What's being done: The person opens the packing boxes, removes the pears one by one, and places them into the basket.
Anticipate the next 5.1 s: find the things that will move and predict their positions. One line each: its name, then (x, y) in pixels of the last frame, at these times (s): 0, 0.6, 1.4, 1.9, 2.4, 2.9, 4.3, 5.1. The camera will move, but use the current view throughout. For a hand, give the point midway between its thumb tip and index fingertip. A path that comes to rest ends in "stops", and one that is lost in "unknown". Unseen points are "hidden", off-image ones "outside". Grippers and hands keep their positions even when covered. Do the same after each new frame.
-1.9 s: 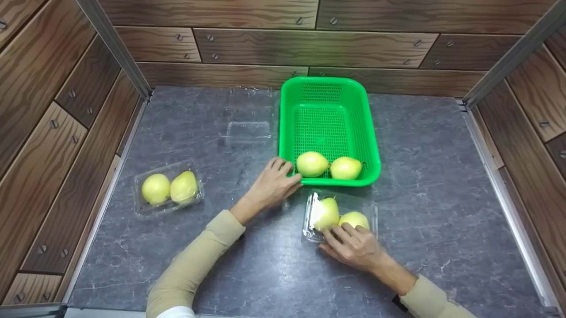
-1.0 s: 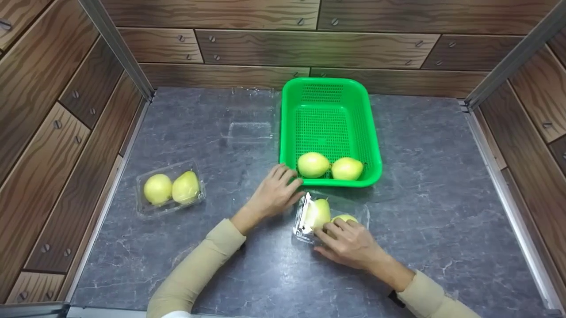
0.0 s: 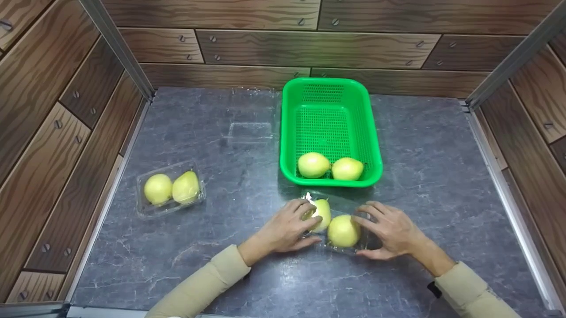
clear plastic clamshell box: (332, 223) (327, 224) (318, 227) (311, 228) (305, 229) (303, 229) stops
yellow pear: (319, 215) (315, 214) (305, 215) (300, 215) (296, 214) (293, 214) stops
yellow pear: (344, 231) (339, 232) (327, 237) (318, 240) (312, 240) (309, 241) stops
left hand: (328, 231) (325, 235) (312, 235) (304, 233) (298, 230) (281, 217) (279, 234) (284, 236)
right hand: (360, 237) (354, 239) (341, 246) (333, 251) (327, 252) (329, 253) (340, 252) (333, 258)

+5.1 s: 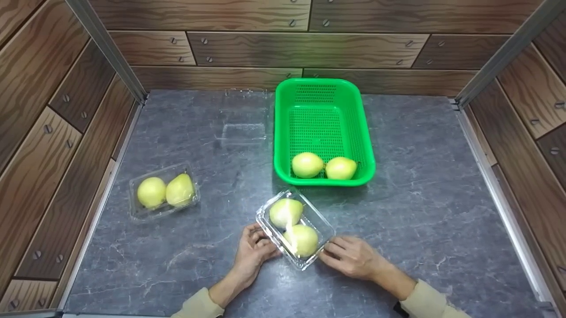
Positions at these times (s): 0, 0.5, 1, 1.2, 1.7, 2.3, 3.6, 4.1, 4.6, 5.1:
right hand: (329, 256) (324, 258) (322, 258) (320, 257) (317, 259) (317, 261) (331, 245) (333, 248) (337, 250) (350, 244)

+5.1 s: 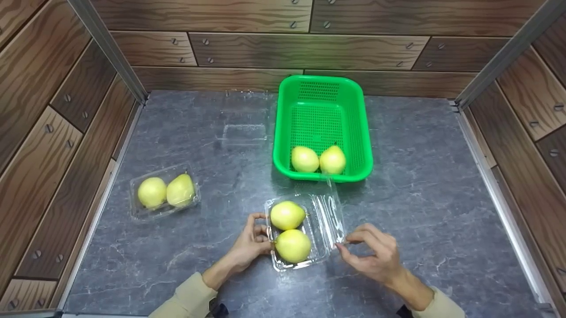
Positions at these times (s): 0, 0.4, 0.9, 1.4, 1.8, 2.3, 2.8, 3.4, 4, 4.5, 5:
clear plastic clamshell box: (303, 229) (306, 228) (309, 228) (315, 228) (318, 227) (321, 226) (322, 226) (321, 226) (326, 227) (329, 225) (334, 224)
yellow pear: (287, 216) (287, 216) (287, 216) (287, 216) (287, 216) (287, 216) (287, 216) (289, 212) (295, 210) (299, 209) (305, 208)
yellow pear: (293, 246) (293, 246) (293, 246) (293, 246) (293, 246) (293, 246) (293, 246) (291, 242) (295, 240) (301, 239) (306, 238)
left hand: (281, 235) (280, 234) (279, 233) (279, 232) (279, 231) (279, 230) (280, 228) (281, 227) (285, 225) (290, 224) (295, 223)
right hand: (351, 245) (354, 232) (356, 213) (359, 199) (364, 200) (371, 204) (373, 208) (374, 212) (377, 212) (380, 213) (383, 213)

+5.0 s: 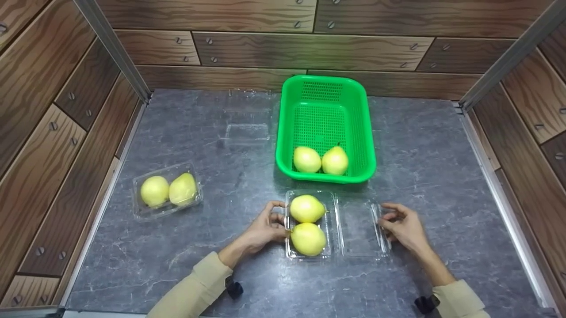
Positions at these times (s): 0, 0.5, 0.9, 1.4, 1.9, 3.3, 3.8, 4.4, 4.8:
right hand: (385, 215) (384, 214) (365, 210) (341, 209) (326, 212) (312, 217) (311, 217) (315, 217) (318, 216)

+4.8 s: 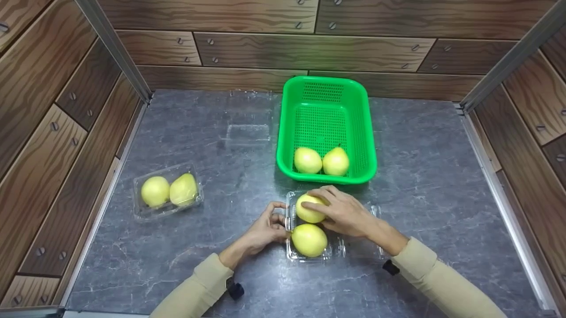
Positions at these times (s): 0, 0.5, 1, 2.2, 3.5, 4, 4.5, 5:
yellow pear: (311, 208) (316, 198) (323, 181) (333, 136) (337, 135) (339, 139) (341, 140) (344, 141)
right hand: (318, 217) (324, 209) (330, 192) (338, 148) (340, 144) (342, 146) (346, 145) (347, 149)

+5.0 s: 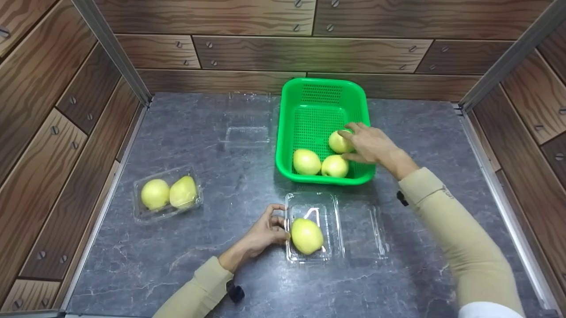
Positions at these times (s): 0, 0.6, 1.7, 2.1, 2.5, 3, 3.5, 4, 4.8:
right hand: (346, 150) (345, 159) (327, 210) (322, 228) (318, 238) (314, 243) (311, 242) stops

